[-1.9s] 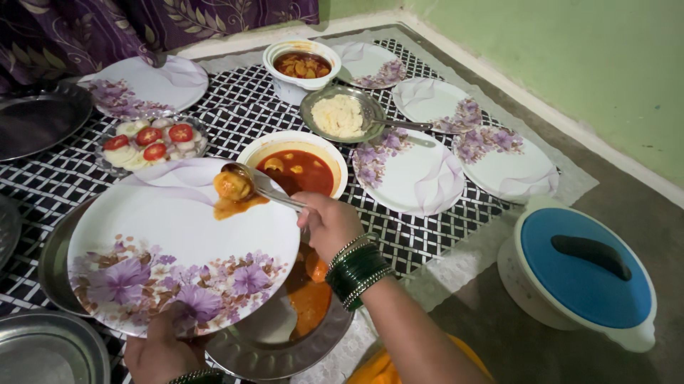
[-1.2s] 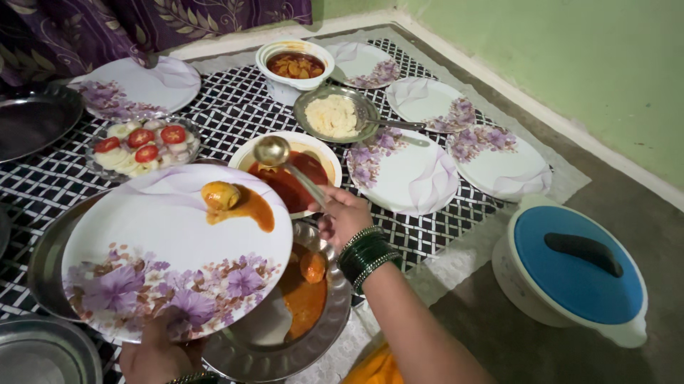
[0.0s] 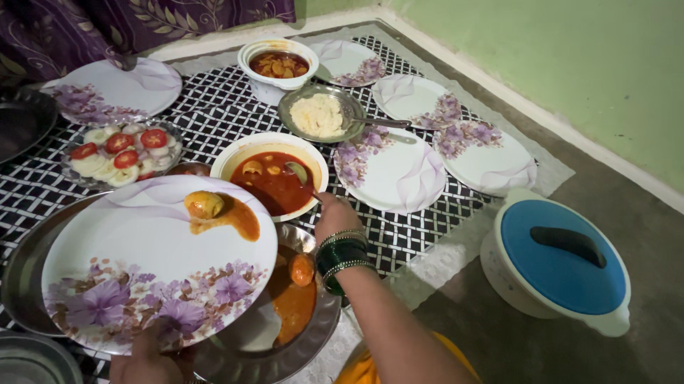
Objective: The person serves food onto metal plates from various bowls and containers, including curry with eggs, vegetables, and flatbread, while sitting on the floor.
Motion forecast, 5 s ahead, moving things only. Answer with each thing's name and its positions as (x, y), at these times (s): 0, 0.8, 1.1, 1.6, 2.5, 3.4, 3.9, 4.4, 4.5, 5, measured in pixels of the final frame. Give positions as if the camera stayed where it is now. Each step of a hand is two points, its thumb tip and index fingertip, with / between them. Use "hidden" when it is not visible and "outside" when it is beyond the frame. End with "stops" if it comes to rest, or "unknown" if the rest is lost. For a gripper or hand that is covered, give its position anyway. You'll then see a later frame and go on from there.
steel ladle: (308, 187) (314, 191) (301, 200) (294, 200) (294, 181) (307, 183) (290, 180) (253, 193) (251, 195) (246, 196)
curried potato piece: hidden hidden hidden (263, 182) (259, 162) (286, 172) (262, 166) (221, 187) (221, 190) (219, 196)
right hand: (330, 214)/(319, 192) (331, 215)/(324, 199) (319, 213)/(313, 206) (320, 213)/(309, 210) (324, 202)/(315, 191) (329, 199)/(322, 189) (323, 199)/(313, 190) (300, 205)/(288, 198) (296, 206)/(284, 200) (303, 210)/(282, 194)

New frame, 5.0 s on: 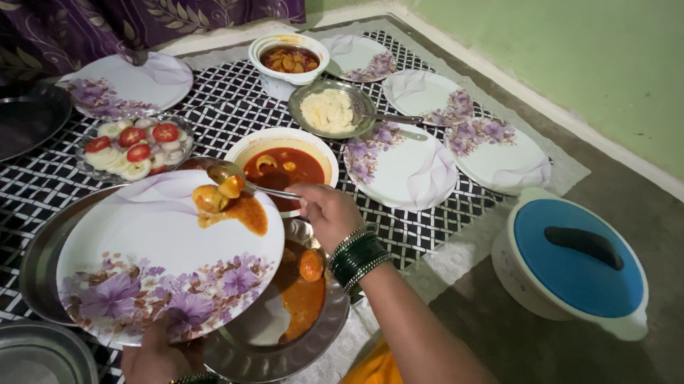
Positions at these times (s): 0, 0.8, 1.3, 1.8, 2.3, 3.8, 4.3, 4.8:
steel ladle: (256, 188) (245, 195) (293, 173) (307, 196) (310, 183) (259, 194) (255, 194) (301, 176)
curried potato piece: (230, 188) (242, 207) (244, 201) (243, 203) (242, 203) hidden hidden (242, 202)
left hand: (193, 319)/(173, 308) (200, 327)/(177, 314) (174, 317)/(184, 309) (194, 331)/(176, 315) (201, 341)/(175, 315) (166, 314)/(169, 305) (165, 313)/(171, 304) (188, 323)/(174, 312)
right hand: (313, 204)/(292, 187) (300, 210)/(279, 197) (323, 197)/(310, 183) (327, 206)/(322, 203) (339, 200)/(328, 192) (312, 200)/(298, 195) (306, 204)/(291, 194) (328, 193)/(318, 184)

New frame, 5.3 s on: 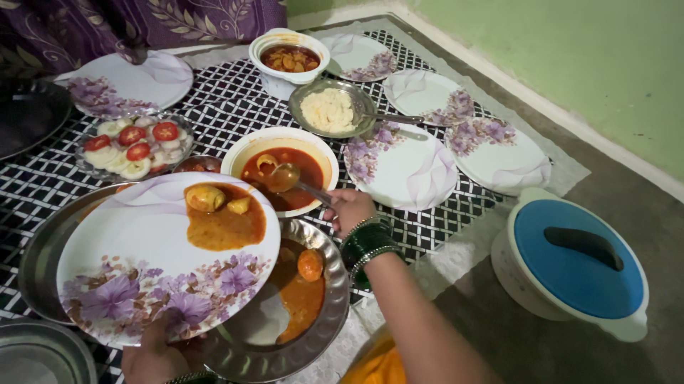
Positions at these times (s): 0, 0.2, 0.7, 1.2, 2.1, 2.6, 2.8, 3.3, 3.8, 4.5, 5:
white plate with purple flowers: (169, 257) (168, 258) (170, 259) (170, 259) (162, 262) (168, 257) (168, 258) (161, 257) (171, 246) (189, 234) (189, 233)
steel ladle: (305, 188) (301, 173) (252, 187) (268, 169) (306, 195) (312, 195) stops
curried boiled egg: (204, 197) (205, 196) (204, 200) (206, 198) (202, 200) (207, 193) (207, 193) (201, 192) (210, 183) (223, 174) (222, 174)
curried potato piece: (238, 206) (239, 204) (240, 206) (239, 206) (235, 210) (241, 201) (241, 200) (236, 199) (245, 192) (256, 182) (256, 181)
left hand: (188, 323)/(168, 312) (186, 321)/(173, 311) (181, 319)/(167, 308) (173, 318)/(159, 303) (175, 313)/(182, 304) (175, 313)/(184, 308) (174, 312)/(185, 310) (173, 308)/(185, 311) (169, 292)/(181, 295) (178, 309)/(160, 280) (161, 300)/(150, 276)
right hand: (335, 201)/(325, 196) (338, 190)/(329, 182) (305, 200)/(289, 193) (312, 196)/(298, 185) (328, 204)/(336, 189) (282, 224)/(282, 222) (292, 223)/(296, 215) (258, 253)/(254, 246) (259, 252)/(260, 249) (270, 243)/(266, 237) (269, 242)/(268, 237)

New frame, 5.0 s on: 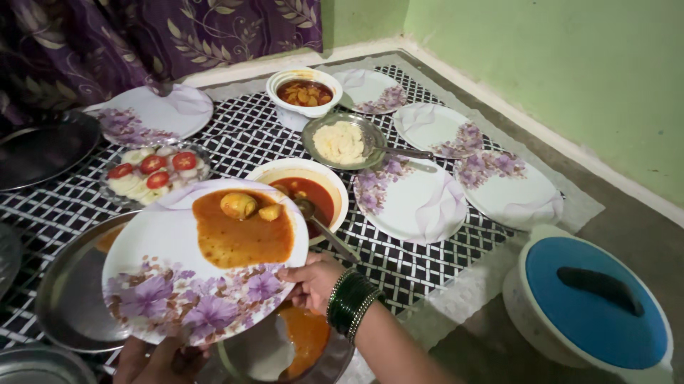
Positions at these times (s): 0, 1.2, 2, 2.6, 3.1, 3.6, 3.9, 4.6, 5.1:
white plate with purple flowers: (205, 262) (145, 275) (133, 286) (142, 288) (146, 282) (156, 275) (155, 277) (155, 280) (143, 277)
curried boiled egg: (238, 205) (165, 208) (151, 224) (161, 225) (165, 217) (179, 217) (175, 219) (171, 220) (161, 217)
curried potato piece: (270, 212) (207, 211) (189, 224) (196, 224) (201, 219) (212, 219) (209, 220) (205, 220) (197, 217)
empty fluted steel plate: hidden outside outside outside (8, 211) (2, 185) (12, 145) stops
left hand: (175, 328)/(165, 303) (18, 322)/(50, 305) outside outside/(8, 295) (35, 267)/(21, 265) (10, 220)/(15, 218) (24, 220)/(33, 210) (23, 300)/(8, 297) (62, 334)/(68, 326)
right hand: (280, 272)/(280, 267) (236, 273)/(232, 269) (218, 283)/(216, 283) (223, 280)/(220, 278) (224, 276)/(220, 279) (230, 277)/(228, 278) (229, 277)/(227, 278) (228, 276)/(223, 275) (218, 274)/(215, 271)

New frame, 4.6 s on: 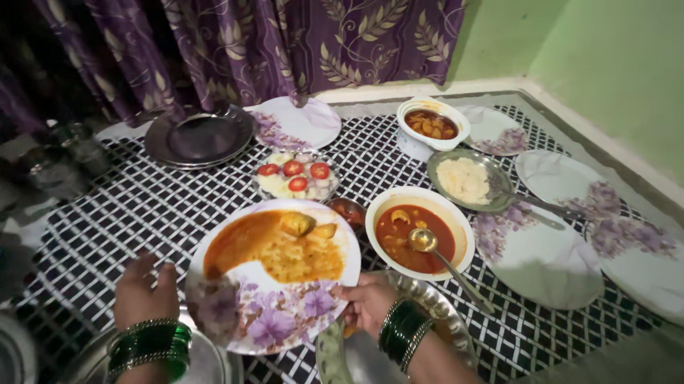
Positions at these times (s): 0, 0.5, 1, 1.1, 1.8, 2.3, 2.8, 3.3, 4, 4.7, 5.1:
white plate with purple flowers: (274, 275) (263, 271) (241, 259) (238, 251) (181, 208) (144, 224) (137, 226) (153, 228) (156, 221) (162, 217) (156, 215)
curried boiled egg: (296, 224) (289, 217) (265, 206) (263, 200) (201, 168) (159, 187) (152, 187) (164, 189) (164, 183) (163, 182) (157, 181)
curried potato piece: (324, 230) (317, 224) (296, 212) (294, 206) (231, 171) (190, 186) (183, 186) (192, 187) (193, 179) (189, 175) (183, 174)
left hand: (172, 266)/(159, 259) (191, 304)/(192, 297) (168, 291)/(176, 292) (167, 284)/(177, 289) (116, 242)/(120, 245) (92, 262)/(91, 268) (89, 264)/(83, 269) (106, 268)/(101, 282) (137, 276)/(113, 272) (146, 270)/(140, 284) (164, 272)/(135, 275)
right hand: (336, 289)/(329, 286) (331, 285)/(326, 281) (312, 269)/(309, 267) (309, 262)/(305, 260) (262, 305)/(254, 287) (257, 343)/(241, 332) (249, 338)/(237, 327) (212, 260)/(205, 248) (213, 230)/(219, 224) (216, 236)/(227, 222) (214, 271)/(220, 244)

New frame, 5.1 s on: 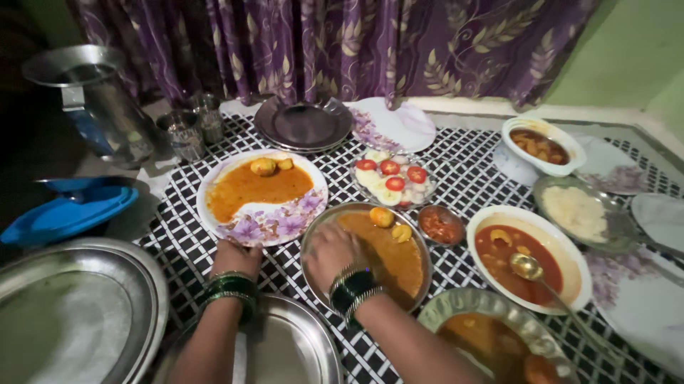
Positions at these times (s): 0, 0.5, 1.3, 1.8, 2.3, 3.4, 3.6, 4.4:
large steel platter lid: (66, 318) (66, 318) (66, 318) (66, 318) (66, 318) (66, 318) (68, 327) (134, 338)
left hand: (260, 247)/(235, 244) (309, 337)/(272, 314) (299, 329)/(264, 304) (291, 316)/(248, 295) (319, 344)/(291, 350) (171, 361)/(143, 348) (163, 356)/(147, 344) (205, 351)/(193, 335)
right hand: (308, 256)/(315, 233) (346, 330)/(339, 308) outside/(355, 374) outside/(321, 372) (328, 359)/(319, 346) (168, 370)/(142, 348) (168, 345)/(160, 324) (233, 322)/(233, 314)

